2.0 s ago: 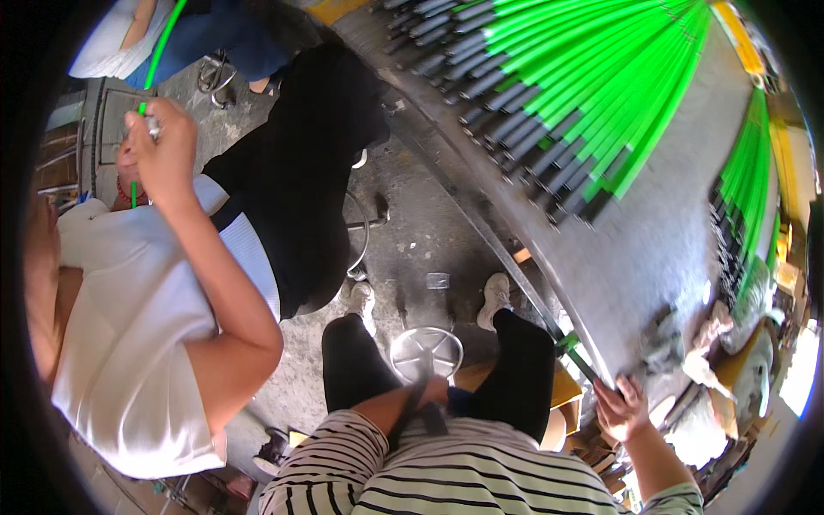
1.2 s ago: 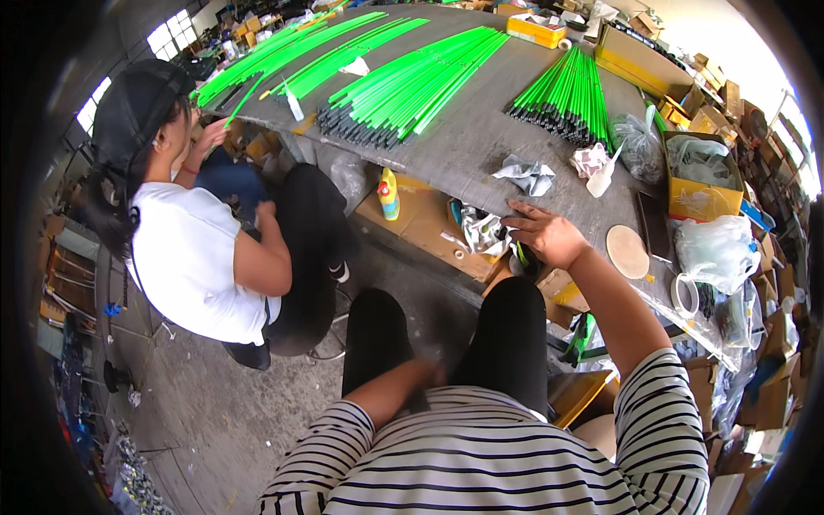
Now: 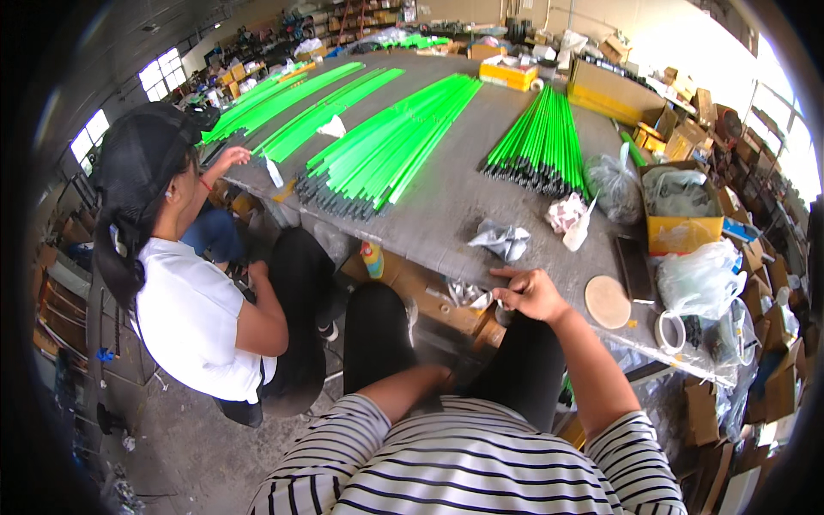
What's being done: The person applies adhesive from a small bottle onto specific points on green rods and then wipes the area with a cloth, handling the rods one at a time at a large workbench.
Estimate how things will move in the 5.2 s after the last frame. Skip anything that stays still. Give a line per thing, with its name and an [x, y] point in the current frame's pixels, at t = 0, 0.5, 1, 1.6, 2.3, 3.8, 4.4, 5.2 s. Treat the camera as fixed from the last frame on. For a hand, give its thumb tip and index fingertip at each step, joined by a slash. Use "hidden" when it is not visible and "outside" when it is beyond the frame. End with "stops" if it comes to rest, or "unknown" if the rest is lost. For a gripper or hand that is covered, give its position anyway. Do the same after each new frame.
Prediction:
green rod with black end: hidden hidden hidden [450, 157] [431, 148] [449, 154] [523, 267] [550, 258]
left hand: [445, 397]/[446, 393] [388, 233]/[381, 219] [380, 209]/[383, 221] [370, 285]/[366, 302] [360, 322]/[357, 339] [356, 343]/[354, 361] [369, 369]/[367, 380] [368, 374]/[367, 378]
right hand: [496, 296]/[511, 303] [500, 304]/[524, 311] [498, 309]/[510, 314] [677, 206]/[678, 209] [665, 197]/[665, 200] [651, 144]/[643, 150] [663, 153]/[649, 144] [663, 141]/[664, 157]

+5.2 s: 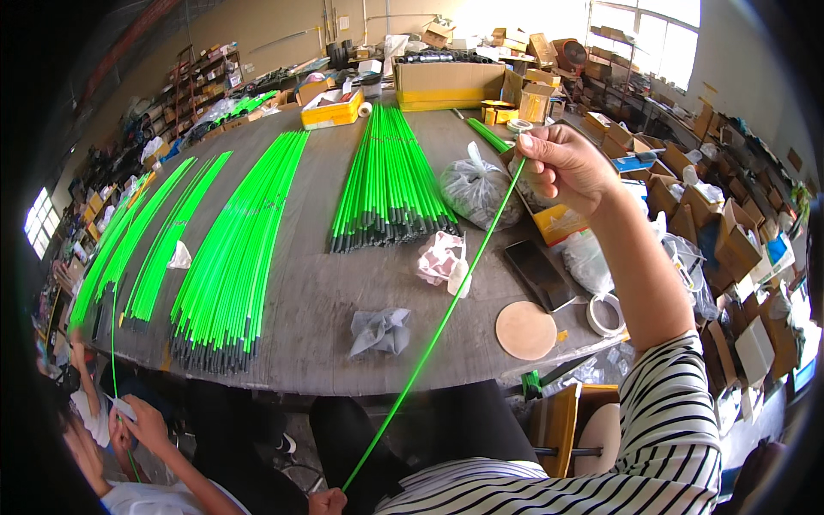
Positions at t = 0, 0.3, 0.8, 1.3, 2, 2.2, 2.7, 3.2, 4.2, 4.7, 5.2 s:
green rod with black end: [438, 332] [431, 335] [334, 358] [352, 381] [364, 383] [366, 380] [362, 363] [343, 369] [341, 378] stops
small white glue bottle: [460, 278] [460, 278] [460, 278] [460, 278] [460, 278] [460, 278] [460, 278] [478, 265] [426, 394] [423, 395] [419, 396]
left hand: [338, 494]/[341, 496] [344, 491]/[346, 503] [327, 449]/[336, 467] [346, 439]/[376, 441] [366, 442]/[361, 413] [369, 441]/[363, 411] [361, 435]/[357, 409] [349, 428]/[341, 404] [359, 430]/[343, 414] [358, 431]/[344, 426] [357, 430]/[343, 428]
right hand: [524, 140]/[531, 158] [491, 189]/[491, 192] [407, 366]/[399, 355] [349, 343]/[347, 362] [364, 401]/[360, 407] [366, 397]/[362, 404] [445, 311]/[448, 304] [465, 280]/[467, 270] [430, 412]/[426, 380] stops

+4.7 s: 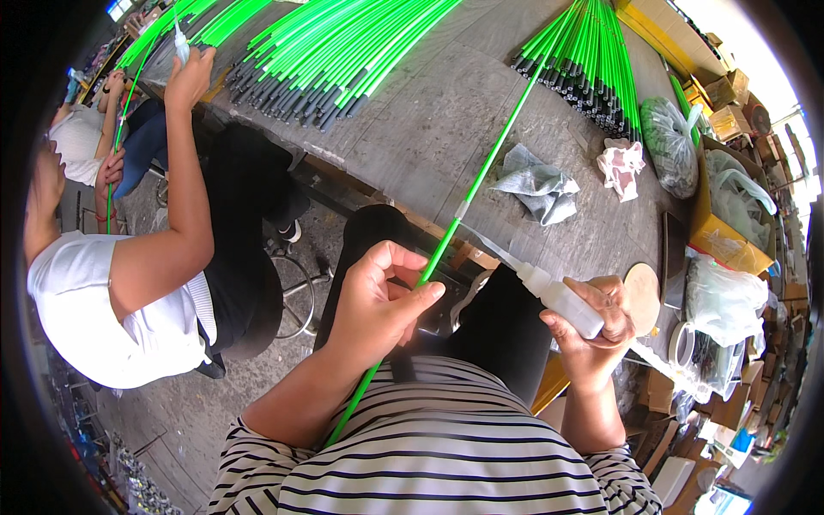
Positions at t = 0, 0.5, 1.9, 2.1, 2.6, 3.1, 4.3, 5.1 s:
green rod with black end: [463, 209] [463, 209] [462, 206] [462, 200] [459, 190] [481, 198] [530, 235] [516, 239]
small white glue bottle: [560, 301] [559, 302] [561, 304] [564, 298] [668, 210] [640, 211] stops
left hand: [441, 290]/[422, 271] [440, 289]/[420, 274] [425, 270]/[433, 286] [419, 267]/[439, 281] [406, 263]/[430, 277] [428, 276]/[438, 291] [463, 304]/[483, 330] [465, 306]/[472, 320]
right hand: [536, 318]/[569, 283] [536, 318]/[569, 285] [536, 321]/[570, 288] [542, 314]/[574, 283] [642, 216]/[649, 205] [644, 221]/[669, 210] [543, 241]/[527, 230] [532, 250]/[517, 244]

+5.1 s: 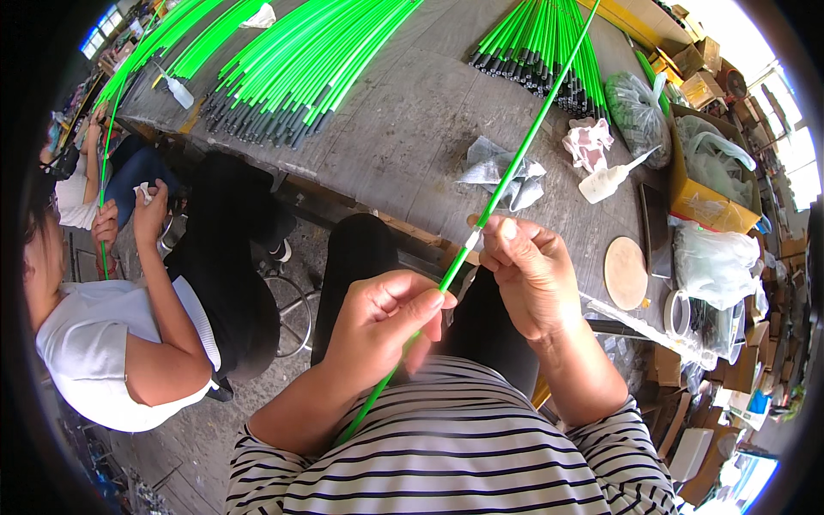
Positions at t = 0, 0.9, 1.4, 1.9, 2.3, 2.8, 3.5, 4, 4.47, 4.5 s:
green rod with black end: [480, 225] [492, 234] [518, 251] [487, 226] [439, 205] [470, 206] [516, 228] [516, 219] [515, 210] [515, 210]
grey cloth: [503, 174] [503, 174] [503, 174] [503, 174] [485, 164] [466, 229] [447, 245] [448, 244] [458, 243] [461, 243]
left hand: [438, 295]/[449, 308] [458, 303]/[425, 338] [455, 304]/[411, 356] [453, 291]/[431, 323] [409, 257]/[395, 312] [431, 261]/[425, 311] [468, 304]/[453, 302] [461, 305]/[457, 308] [450, 307]/[454, 298] [449, 308]/[456, 303]
right hand: [497, 233]/[484, 231] [486, 253]/[481, 248] [509, 273]/[495, 264] [475, 244]/[468, 252] [495, 170]/[505, 166] [497, 222]/[496, 207] [509, 257]/[518, 247] [511, 261]/[519, 250] [510, 252]/[518, 240] [511, 252]/[520, 240]

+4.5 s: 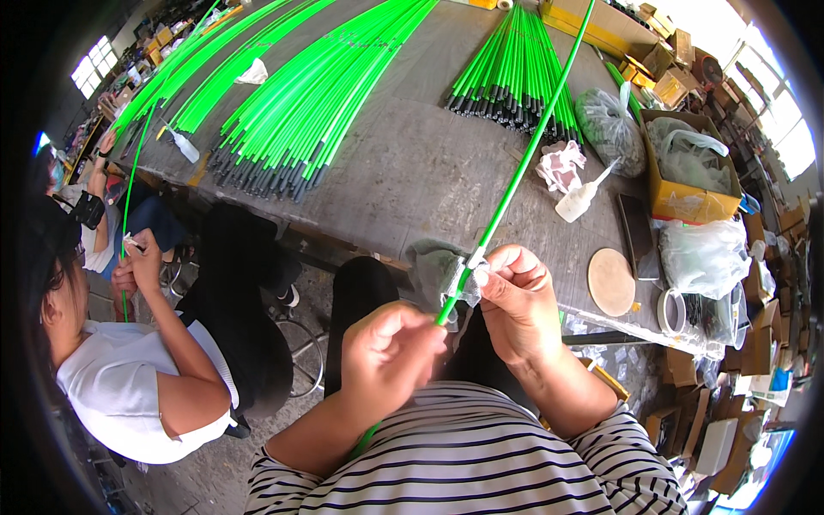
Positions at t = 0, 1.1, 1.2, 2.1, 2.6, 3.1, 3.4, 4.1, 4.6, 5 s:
green rod with black end: [485, 239] [463, 218] [459, 212] [497, 40] [532, 44] hidden hidden hidden hidden hidden
green rod with black end: hidden hidden hidden hidden hidden hidden hidden hidden [390, 63] [311, 71]
grey cloth: [443, 273] [510, 183] [502, 189] stops
left hand: [437, 328]/[444, 324] [406, 307]/[435, 325] [402, 302]/[429, 321] [448, 180]/[447, 151] [524, 93]/[520, 92] [528, 94]/[524, 79] [525, 122]/[533, 101] [351, 138]/[339, 122] [343, 157]/[333, 156] [300, 209]/[312, 223]
right hand: [484, 275]/[491, 265] [496, 210]/[497, 202] [491, 222]/[492, 213] [487, 194]/[493, 179] [490, 202]/[499, 190] [486, 203]/[494, 192] [484, 204]/[492, 193] [484, 207]/[490, 200] [496, 194]/[497, 193] [498, 192]/[498, 190]

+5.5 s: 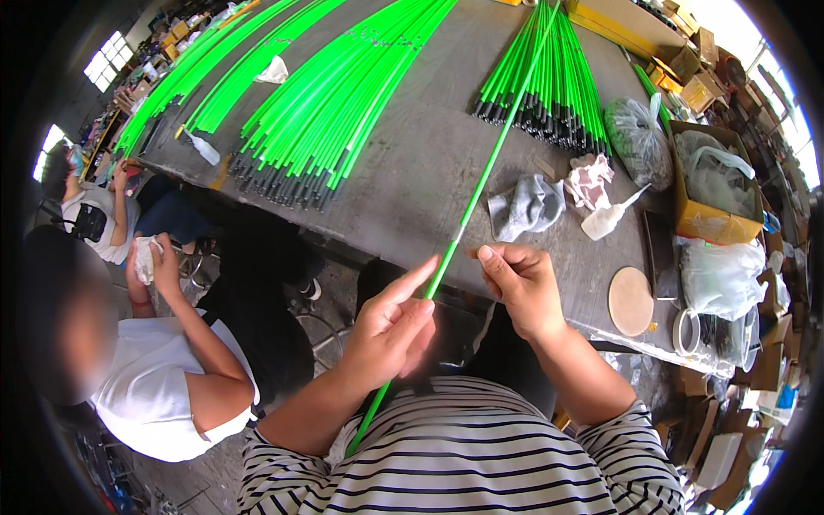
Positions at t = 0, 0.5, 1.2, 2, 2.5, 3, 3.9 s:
green rod with black end: [463, 225] [490, 256] [496, 257] [471, 242] [463, 230] stops
small white glue bottle: [605, 220] [605, 220] [605, 220] [621, 217] [562, 288] stops
left hand: [429, 303]/[440, 270] [459, 319]/[469, 277] [463, 327]/[472, 282] [449, 309]/[452, 268] [445, 299]/[443, 258] [444, 299]/[445, 257] [436, 291]/[444, 266]
right hand: [484, 251]/[472, 261] [498, 246]/[478, 253] [495, 268]/[481, 270] [601, 224]/[602, 222] [550, 305]/[572, 274] [541, 305]/[563, 273] [542, 304]/[562, 273]

